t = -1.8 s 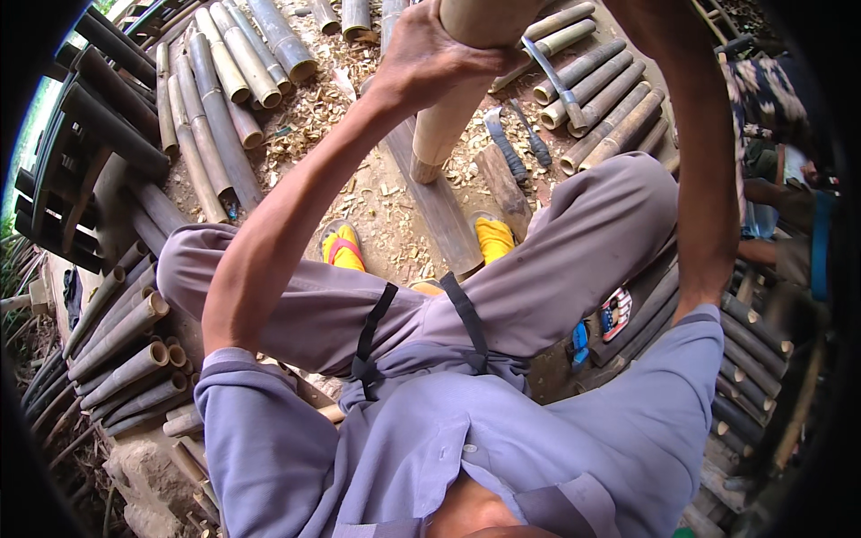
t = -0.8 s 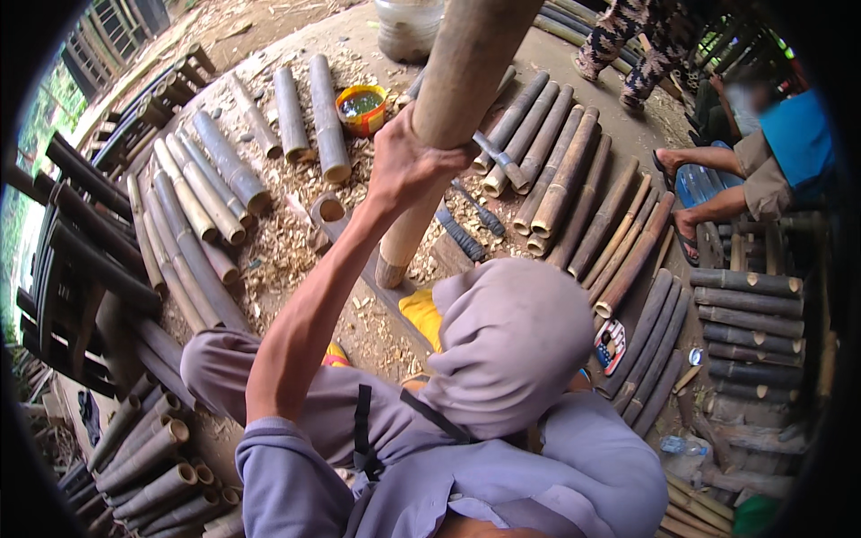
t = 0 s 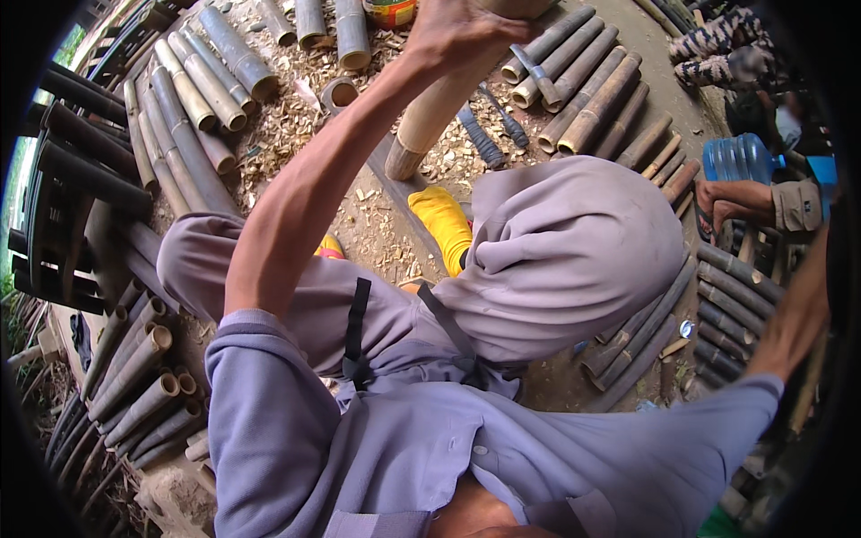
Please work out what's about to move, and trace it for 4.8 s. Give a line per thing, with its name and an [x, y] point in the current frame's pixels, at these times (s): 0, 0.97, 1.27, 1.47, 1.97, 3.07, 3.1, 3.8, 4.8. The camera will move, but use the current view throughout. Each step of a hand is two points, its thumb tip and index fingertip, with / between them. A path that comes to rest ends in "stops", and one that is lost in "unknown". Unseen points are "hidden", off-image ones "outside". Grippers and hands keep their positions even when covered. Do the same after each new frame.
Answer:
pale tan bamboo pole: [457, 83] [454, 88] [457, 88] [418, 50] [331, 73] [347, 99] [346, 100] [352, 105] [433, 40]
short wooden mallet: hidden hidden [720, 64] [534, 125] [492, 202] [492, 202] [492, 202] [492, 202] hidden
long machete with wooden handle: [535, 74] [535, 74] [535, 74] [535, 74] [535, 74] [403, 98] [397, 104] [485, 42] [446, 38]
left hand: [529, 32]/[507, 1] [522, 31]/outside [504, 48]/outside [463, 61]/[411, 25] [396, 70]/[338, 43] [378, 96]/[273, 74] [375, 96]/[272, 75] [377, 125]/[315, 77] [357, 119]/[385, 119]

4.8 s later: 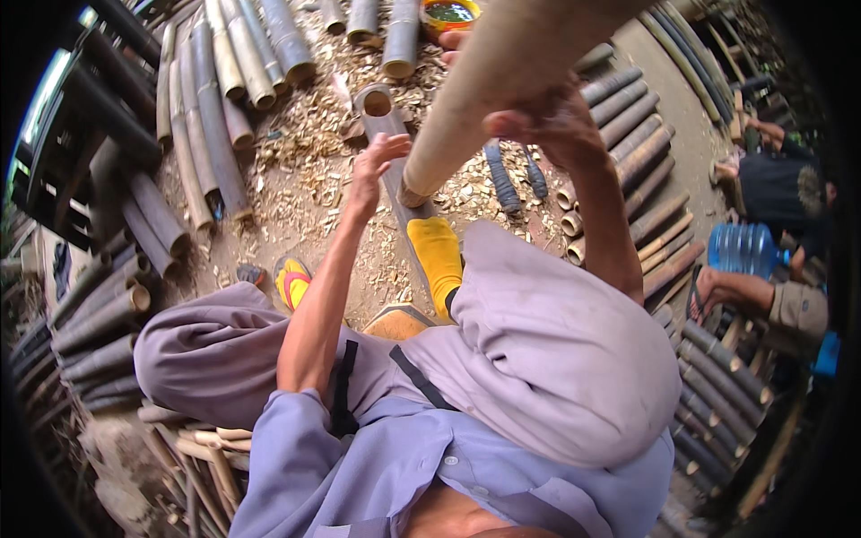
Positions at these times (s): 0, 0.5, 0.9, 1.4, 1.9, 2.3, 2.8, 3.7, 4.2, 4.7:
pale tan bamboo pole: [487, 83] [271, 62] [223, 87] [212, 68] [219, 104] [224, 95] [252, 106] [273, 69] [295, 85] [384, 70]
left hand: [378, 133]/[406, 138] [400, 159]/[425, 171] [417, 163]/[442, 173] [418, 163]/[442, 174] [418, 171]/[441, 179] [429, 165]/[443, 173] [417, 158]/[443, 174] [417, 156]/[443, 173] [415, 161]/[440, 176] [481, 155]/[477, 111]
right hand: [479, 137]/[469, 41] [480, 139]/[477, 22] [469, 195]/[479, 28] [455, 151]/[475, 1] [504, 226]/[504, 55] [518, 198]/[505, 14] [510, 165]/outside [498, 190]/outside [511, 225]/outside unknown

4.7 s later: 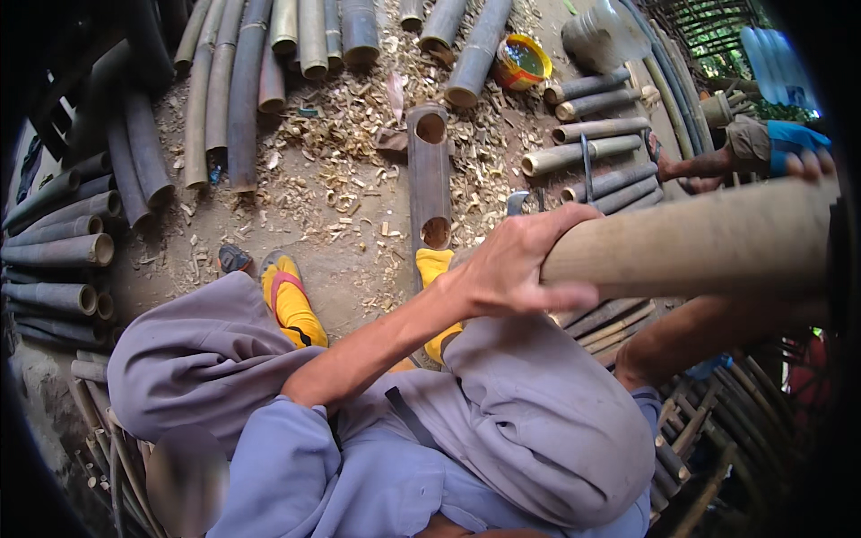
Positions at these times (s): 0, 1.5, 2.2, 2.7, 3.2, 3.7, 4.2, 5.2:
pale tan bamboo pole: [639, 250] [192, 123] stops
bamboo tube with two round holes: [430, 208] [430, 208] [382, 108] [396, 31] [390, 27] [478, 43] [449, 27] [328, 121]
left hand: [580, 274]/[576, 221] [399, 200]/[380, 202] [436, 92]/[407, 68] [400, 39]/[369, 18] [398, 23]/[367, 5] [488, 54]/[449, 14] [468, 51]/[437, 21] [310, 79]/[309, 67]

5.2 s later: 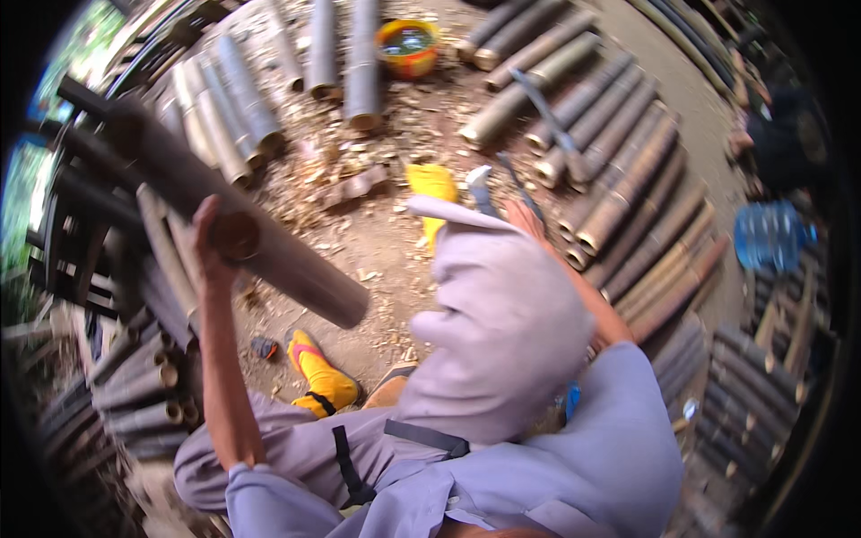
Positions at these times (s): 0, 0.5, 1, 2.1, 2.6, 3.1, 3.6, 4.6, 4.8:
bamboo tube with two round holes: [231, 231] [291, 227] [308, 221] [315, 231] [317, 234] [320, 228] [292, 211] [249, 204] [230, 206]
curved knife with black wrapped handle: [482, 192] [534, 105] [371, 271] [377, 273] [377, 274] [408, 260] [452, 135] [459, 145] [459, 145]
left hand: [213, 205]/[219, 190] [253, 191]/[270, 184] [280, 183]/[302, 168] [298, 198]/[312, 176] [299, 202]/[313, 177] [292, 203]/[301, 179] [286, 200]/[275, 186] [218, 152]/[220, 134] [200, 184]/[209, 169]
right hand: [499, 225]/[509, 204] [520, 131]/[520, 116] [398, 296]/[378, 264] [398, 294]/[386, 270] [397, 297]/[383, 272] [423, 273]/[406, 242] [454, 156]/[466, 143] [275, 246]/[246, 203] [296, 268]/[279, 197]

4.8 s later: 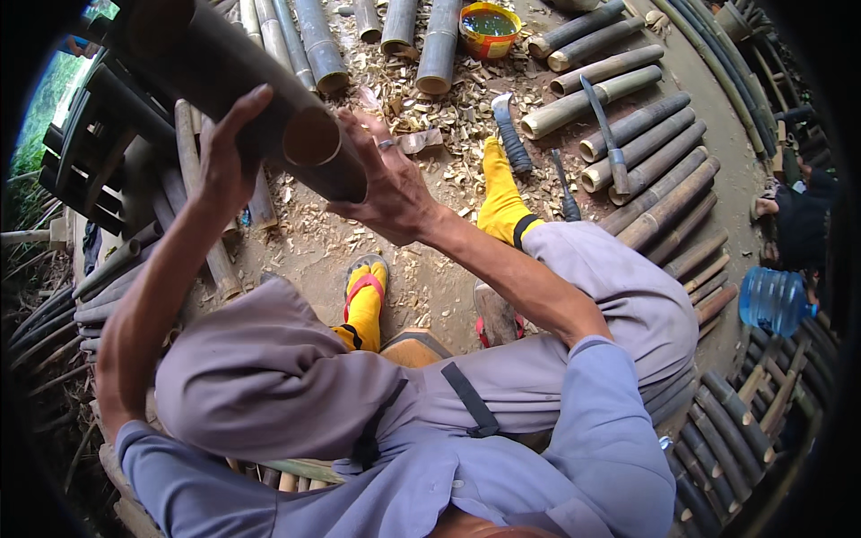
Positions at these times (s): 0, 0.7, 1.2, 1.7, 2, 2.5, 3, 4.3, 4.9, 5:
bamboo tube with two round holes: [289, 124] [372, 223] [385, 231] [388, 231] [387, 233] [371, 238] [369, 238] [371, 230] [354, 237] [354, 237]
thick dark gray bamboo tube: [318, 43] [318, 43] [318, 43] [318, 43] [318, 43] [313, 53] [311, 37] [360, 99] [338, 191] [338, 195]
long gray-brown bamboo pole: [242, 133] [242, 133] [242, 133] [242, 124] [237, 105] stops
left hand: [262, 93]/[270, 85] [341, 220]/[352, 220] [262, 242]/[258, 243] [243, 180]/[242, 181] [261, 186]/[258, 180] [293, 260]/[284, 255] [294, 260]/[285, 255] [283, 241]/[274, 236] [225, 220]/[241, 208] [226, 224]/[241, 213]
right hand: [337, 206]/[342, 127] [431, 224]/[406, 182] [433, 223]/[408, 187] [433, 225]/[407, 187] [423, 223]/[404, 188] [326, 93]/[345, 67] [318, 89]/[343, 54] [439, 191]/[452, 131] [497, 207]/[455, 153] [495, 202]/[452, 151]

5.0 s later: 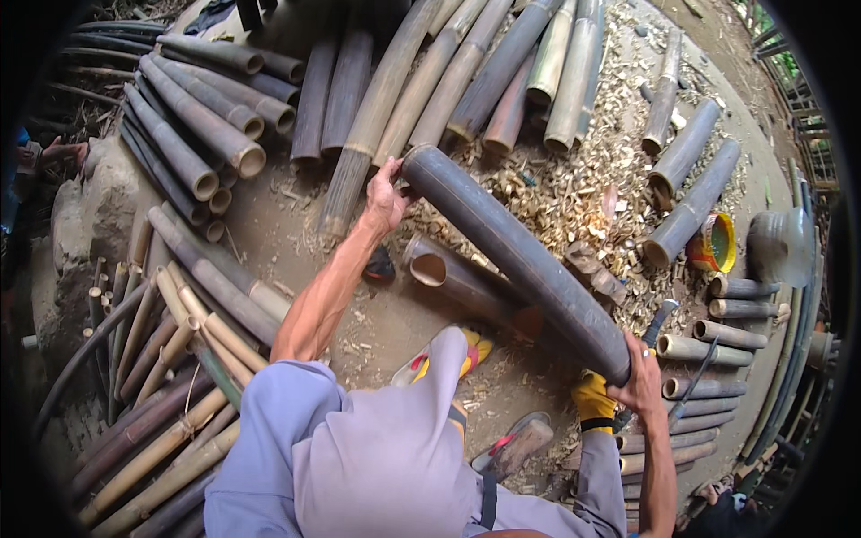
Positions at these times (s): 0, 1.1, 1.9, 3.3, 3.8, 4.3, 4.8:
pale tan bamboo pole: [374, 114] [374, 114] [374, 114] [447, 90] [442, 95] stops
bamboo tube with two round holes: [491, 299] [506, 310] [510, 316] [515, 316] stops
left hand: [388, 155]/[410, 157] [495, 264]/[518, 226] [492, 264]/[518, 227] [430, 143]/[418, 110] [366, 182]/[362, 175] [366, 184]/[371, 183] [513, 277]/[536, 242]
right hand: [611, 390]/[629, 332] [587, 361]/[604, 351] [610, 350]/[615, 349] [614, 352]/[619, 352] [618, 351]/[622, 350] [621, 352]/[621, 349] [611, 348]/[620, 348]

